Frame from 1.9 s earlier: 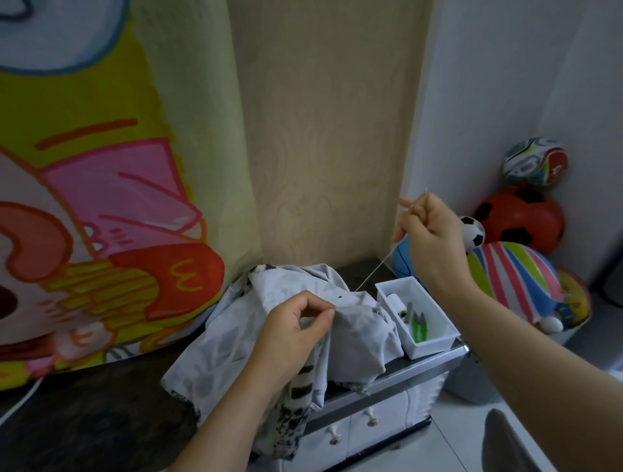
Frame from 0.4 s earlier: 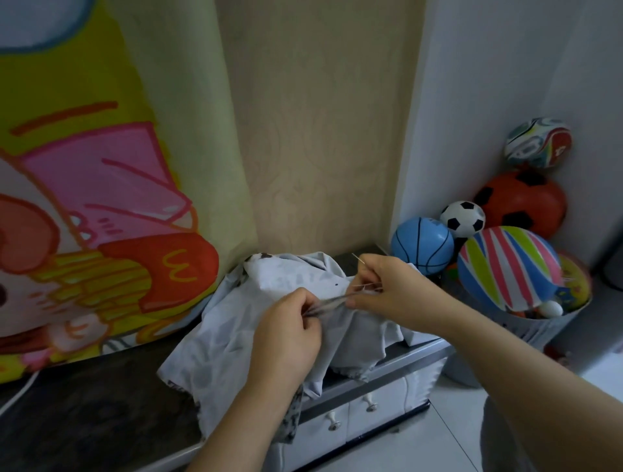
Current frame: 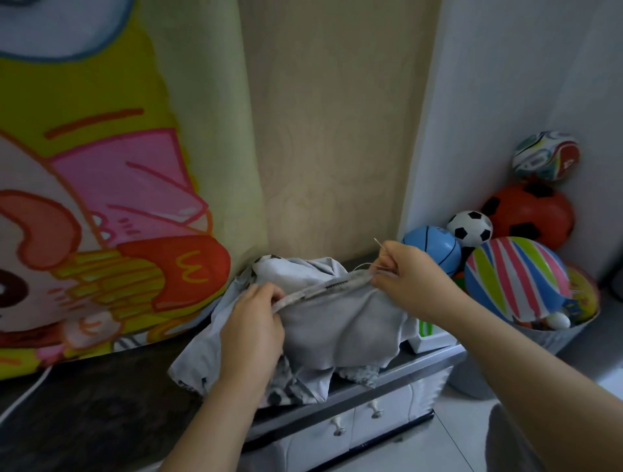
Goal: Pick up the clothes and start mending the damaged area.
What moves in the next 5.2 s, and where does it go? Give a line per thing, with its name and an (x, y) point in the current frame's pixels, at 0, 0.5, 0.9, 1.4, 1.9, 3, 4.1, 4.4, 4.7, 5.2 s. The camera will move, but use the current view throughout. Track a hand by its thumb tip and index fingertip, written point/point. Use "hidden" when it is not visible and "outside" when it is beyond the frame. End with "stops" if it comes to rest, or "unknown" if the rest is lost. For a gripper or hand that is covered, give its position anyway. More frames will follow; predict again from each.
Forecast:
light gray patterned garment: (297, 326) (289, 327) (279, 329) (281, 326) (281, 325) (313, 324) (311, 334) stops
sewing needle with white thread: (380, 244) (370, 262) (365, 267) (372, 264) (379, 266) hidden (377, 320) (377, 321) (374, 322) (368, 321)
left hand: (266, 304)/(283, 300) (236, 328)/(252, 319) (337, 327)/(328, 301) (352, 302)/(342, 308) (343, 306)/(345, 309) (371, 312)/(372, 317) (366, 321)/(369, 330) (366, 321)/(369, 330) (368, 322)/(369, 331) (367, 325)/(371, 334)
right hand: (377, 273)/(391, 271) (363, 284)/(373, 292) (354, 295)/(371, 295) (359, 295)/(382, 290) (365, 302)/(390, 289) (381, 302)/(407, 314) (379, 321)/(376, 324) (380, 322)/(377, 325) (379, 322)/(372, 327) (373, 319)/(366, 324)

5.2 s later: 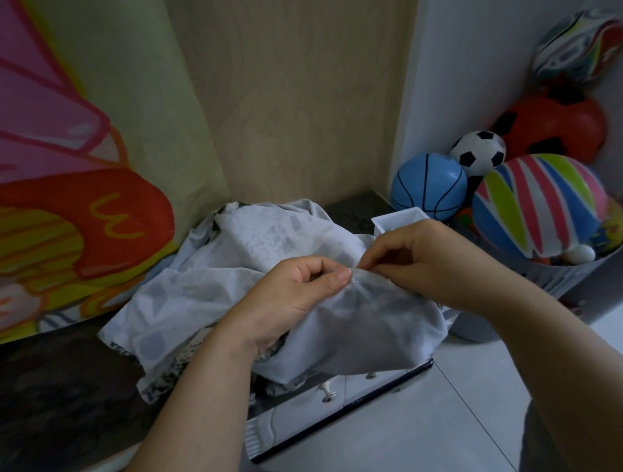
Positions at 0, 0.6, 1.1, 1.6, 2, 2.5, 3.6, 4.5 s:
sewing needle with white thread: (355, 269) (359, 268) (358, 268) (353, 272) (348, 260) hidden (350, 250) (356, 223)
left hand: (353, 273)/(359, 286) (349, 269)/(357, 282) (349, 271)/(354, 285) (349, 277)/(352, 293) (350, 263)/(360, 272) (350, 259)/(364, 265) (340, 239)/(348, 251) (334, 242)/(343, 256)
right hand: (362, 266)/(352, 273) (368, 263)/(360, 271) (366, 267)/(357, 273) (361, 272)/(352, 278) (347, 256)/(336, 248) (341, 261)/(335, 256) (350, 247)/(358, 251) (359, 211)/(357, 225)

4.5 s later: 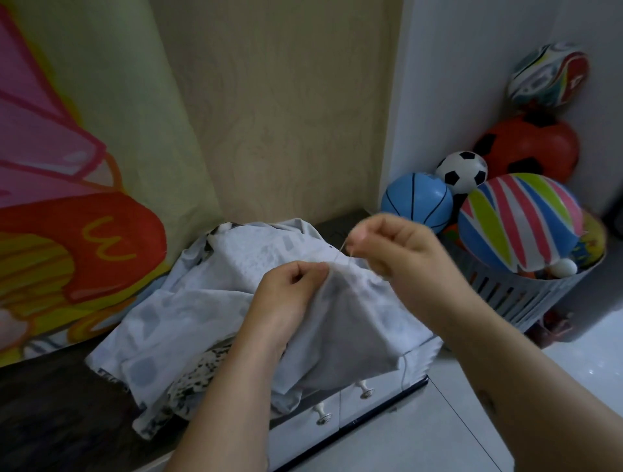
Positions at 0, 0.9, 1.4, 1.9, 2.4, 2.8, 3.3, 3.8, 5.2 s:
sewing needle with white thread: (344, 244) (331, 247) (360, 277) (334, 250) (369, 247) (380, 263) hidden hidden hidden
left hand: (324, 261)/(333, 275) (324, 261)/(334, 273) (320, 258)/(327, 269) (320, 260)/(332, 272) (314, 258)/(323, 268) (309, 261)/(315, 268) (328, 269)/(331, 274) (323, 268)/(328, 271) (322, 272)/(326, 271)
right hand: (347, 232)/(345, 246) (331, 248)/(340, 259) (339, 311)/(353, 311) (329, 252)/(340, 265) (367, 246)/(367, 253) (365, 283)/(371, 285) (385, 246)/(394, 258) (348, 273)/(329, 275) (337, 283)/(335, 297)

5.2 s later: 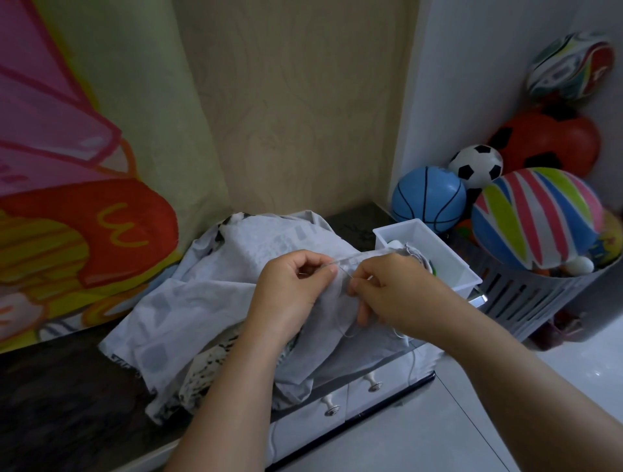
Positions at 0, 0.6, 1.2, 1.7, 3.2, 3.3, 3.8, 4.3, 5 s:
sewing needle with white thread: hidden hidden hidden (419, 227) (379, 250) (386, 243) (432, 182) (364, 232) (363, 271)
left hand: (335, 262)/(339, 262) (327, 249)/(334, 252) (341, 253)/(348, 258) (354, 272)/(362, 273) (347, 273)/(353, 279) (345, 275)/(351, 279) (344, 275)/(348, 281) (340, 268)/(345, 274) (347, 282)/(351, 283)
right hand: (351, 274)/(348, 288) (332, 264)/(341, 265) (358, 228)/(359, 234) (425, 200)/(415, 199) (387, 244)/(383, 256) (392, 238)/(387, 244) (434, 192)/(423, 197) (370, 237)/(367, 244) (363, 266)/(363, 272)

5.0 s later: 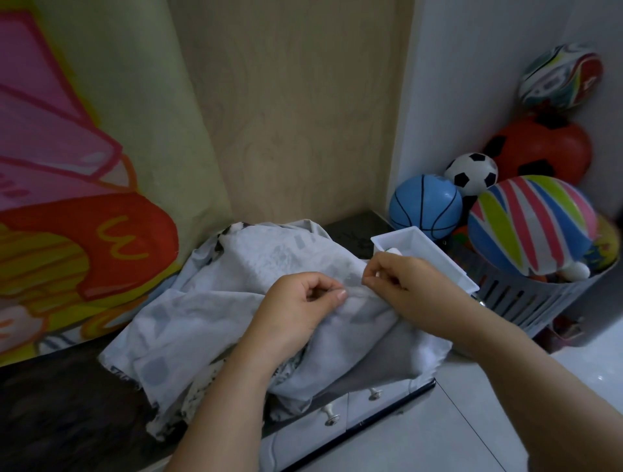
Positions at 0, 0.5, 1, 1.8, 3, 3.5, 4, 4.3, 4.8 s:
sewing needle with white thread: (361, 280) (361, 292) (360, 292) (350, 270) (389, 217) (436, 202) (413, 240) (421, 269) (391, 216)
left hand: (345, 292)/(350, 293) (346, 290)/(352, 294) (348, 294)/(354, 297) (338, 274)/(345, 282) (329, 275)/(336, 282) (314, 276)/(320, 281) (306, 271)/(313, 276) (299, 273)/(304, 275) (303, 273)/(309, 276)
right hand: (361, 275)/(361, 282) (364, 293)/(360, 300) (364, 295)/(358, 304) (351, 257)/(347, 259) (397, 203)/(390, 221) (439, 193)/(406, 207) (382, 258)/(388, 275) (406, 298)/(419, 305) (431, 195)/(412, 216)

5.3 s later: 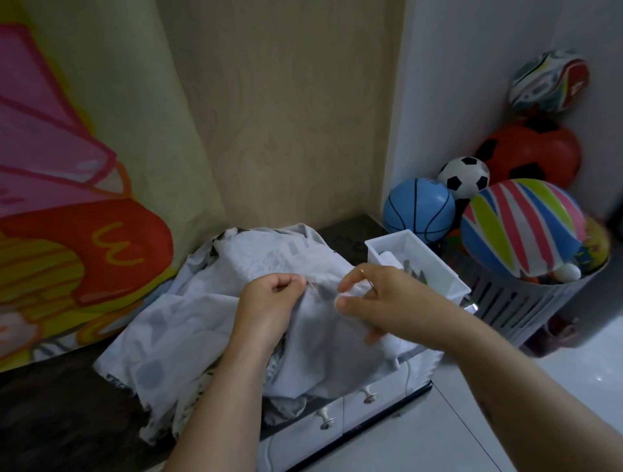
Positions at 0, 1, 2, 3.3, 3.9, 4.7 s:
sewing needle with white thread: (365, 277) (356, 244) hidden hidden hidden hidden
left hand: (302, 272)/(307, 275) (301, 272)/(308, 277) (333, 290)/(336, 294) (320, 292)/(327, 284) (300, 274)/(328, 270) (339, 275)/(349, 277)
right hand: (330, 299)/(336, 293) (346, 246)/(362, 260) (355, 285)/(366, 289) (346, 280)/(356, 283) (336, 265)/(348, 271) (352, 268)/(360, 272)

